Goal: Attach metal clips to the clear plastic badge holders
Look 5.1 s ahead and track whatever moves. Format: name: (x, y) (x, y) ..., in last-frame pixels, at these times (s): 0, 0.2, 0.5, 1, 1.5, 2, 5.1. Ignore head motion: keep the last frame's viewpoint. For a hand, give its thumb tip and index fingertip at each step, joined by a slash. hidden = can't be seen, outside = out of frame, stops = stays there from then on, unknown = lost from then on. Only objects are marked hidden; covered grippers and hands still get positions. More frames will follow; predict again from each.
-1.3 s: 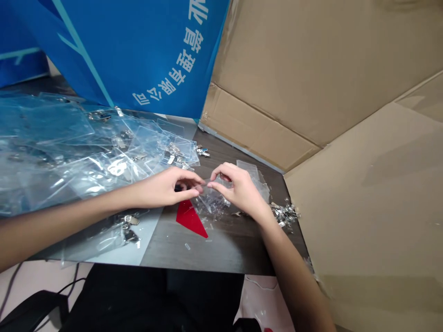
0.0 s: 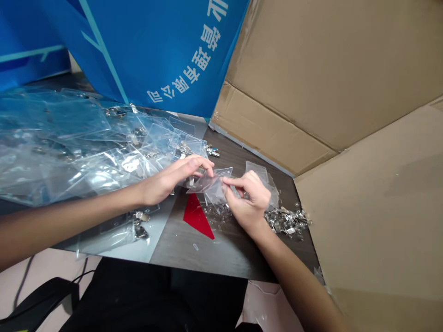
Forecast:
clear plastic badge holder: (211, 181) (211, 189) (209, 192) (212, 187) (193, 185) (196, 179) (178, 148)
silver metal clip: hidden hidden hidden (230, 188) (208, 188) (211, 186) (195, 159)
left hand: (208, 166)/(211, 179) (217, 191)/(211, 183) (213, 201)/(212, 183) (205, 190)/(209, 171) (208, 184)/(208, 169) (209, 182)/(215, 170) (201, 157)/(198, 139)
right hand: (224, 180)/(220, 186) (215, 187)/(213, 192) (212, 193)/(209, 197) (218, 191)/(216, 179) (209, 187)/(204, 187) (209, 187)/(209, 186) (242, 191)/(245, 189)

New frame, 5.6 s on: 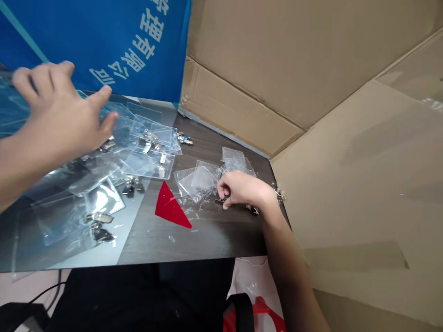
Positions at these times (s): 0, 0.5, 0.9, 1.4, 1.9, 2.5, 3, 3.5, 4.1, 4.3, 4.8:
clear plastic badge holder: (204, 177) (204, 177) (199, 178) (184, 165) (176, 161) (172, 168) (165, 169) (165, 173) (162, 160) (162, 162) (163, 165)
silver metal clip: (222, 199) (213, 188) (205, 180) (212, 163) (204, 173) (209, 184) (201, 180) (192, 191) (190, 184) (191, 184) (195, 180)
left hand: (122, 105)/(114, 89) (159, 143)/(159, 134) (173, 172)/(179, 169) (175, 164)/(177, 170) (174, 162)/(173, 167) (180, 178)/(181, 161) (179, 182)/(170, 147) (175, 189)/(178, 150) (161, 169)/(171, 127) (163, 169)/(178, 134) (164, 176)/(180, 144)
right hand: (227, 207)/(226, 199) (204, 180)/(205, 175) (201, 184)/(202, 186) (192, 164)/(196, 154) (178, 171)/(180, 175) (192, 171)/(187, 174) (176, 176)/(182, 185) (171, 186)/(179, 194) (190, 157)/(183, 181) (188, 158)/(192, 181) (168, 180)/(178, 176)

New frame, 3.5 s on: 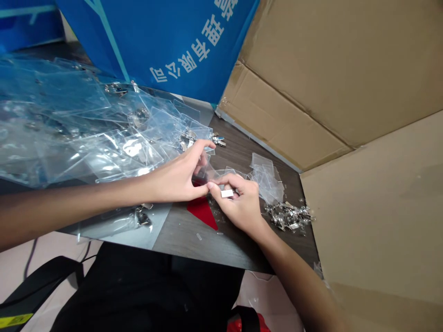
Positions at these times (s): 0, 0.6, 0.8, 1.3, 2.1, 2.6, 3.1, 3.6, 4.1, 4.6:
clear plastic badge holder: (204, 170) (203, 157) (203, 159) (202, 161) (207, 173) (204, 169) (205, 167) (204, 171) (199, 162) (161, 103)
silver metal clip: (227, 193) (229, 186) (229, 185) (233, 182) (222, 179) (224, 180) (222, 178) (227, 182) (205, 164) hidden
left hand: (210, 187)/(216, 149) (200, 165)/(216, 126) (202, 166)/(222, 134) (201, 172)/(222, 144) (216, 176)/(219, 153) (215, 177)/(215, 149) (217, 177)/(212, 147) (219, 180)/(216, 153) (216, 170)/(214, 149) (189, 116)/(187, 89)
right hand: (209, 184)/(213, 193) (235, 159)/(220, 181) (233, 160)/(228, 183) (209, 178)/(216, 175) (211, 181)/(216, 171) (206, 190)/(216, 171) (206, 185)/(216, 175) (210, 186)/(222, 178) (208, 195)/(210, 180) (265, 210)/(273, 203)

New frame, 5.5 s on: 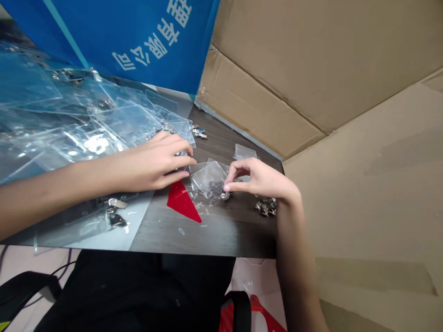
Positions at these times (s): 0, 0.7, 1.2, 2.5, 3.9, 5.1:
clear plastic badge holder: (210, 176) hidden hidden (209, 178) (193, 150) (179, 165)
silver metal clip: (225, 194) (203, 189) (201, 181) hidden (217, 173) (211, 166)
left hand: (189, 173)/(195, 171) (196, 180)/(195, 187) (193, 179)/(191, 186) (191, 193)/(189, 198) (194, 169)/(197, 139) (182, 172)/(181, 149)
right hand: (218, 191)/(230, 189) (191, 187)/(204, 180) (193, 173)/(202, 180) (210, 192)/(216, 180) (193, 168)/(191, 173) (202, 162)/(194, 154)

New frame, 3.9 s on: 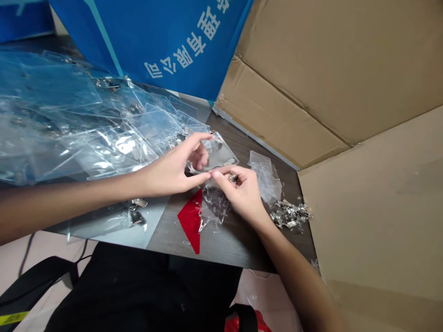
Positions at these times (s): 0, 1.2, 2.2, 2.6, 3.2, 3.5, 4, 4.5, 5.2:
clear plastic badge holder: (213, 155) (199, 168) (197, 167) (197, 170) (194, 182) (199, 179) (200, 177) (199, 175) (198, 168)
silver metal clip: (235, 179) (231, 172) (221, 180) (223, 184) (217, 192) (222, 173) (209, 185) (207, 180) (211, 180)
left hand: (213, 173)/(217, 144) (201, 175)/(202, 153) (197, 177)/(212, 154) (200, 172)/(213, 155) (209, 176)/(217, 162) (209, 174)/(213, 160) (212, 174)/(212, 159) (208, 172)/(211, 155) (208, 173)/(211, 148)
right hand: (212, 172)/(209, 177) (223, 168)/(214, 159) (221, 167)/(197, 169) (222, 170)/(200, 166) (214, 177)/(202, 183) (214, 171)/(214, 186) (203, 184)/(210, 205) (204, 181)/(201, 190) (205, 181)/(202, 187)

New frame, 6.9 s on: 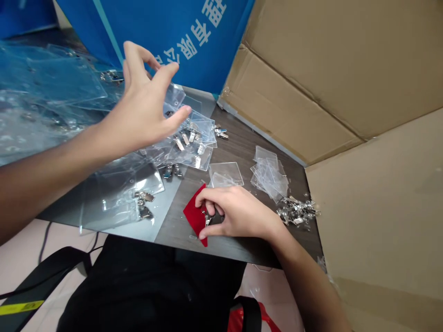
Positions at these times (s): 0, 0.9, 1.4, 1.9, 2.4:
red plastic triangle: (195, 215) (199, 232) stops
clear plastic badge holder: (226, 175) (221, 179) (222, 178) (223, 159) (215, 172)
silver metal clip: (208, 219) hidden hidden (256, 170) hidden
left hand: (195, 112)/(183, 74) (187, 99)/(176, 80) (214, 150)/(218, 136) (218, 160)/(218, 160) (222, 175)/(222, 145)
right hand: (199, 237)/(200, 212) (230, 181)/(228, 182) (221, 186)/(231, 174) (225, 166)/(228, 166) (223, 177)/(217, 181)

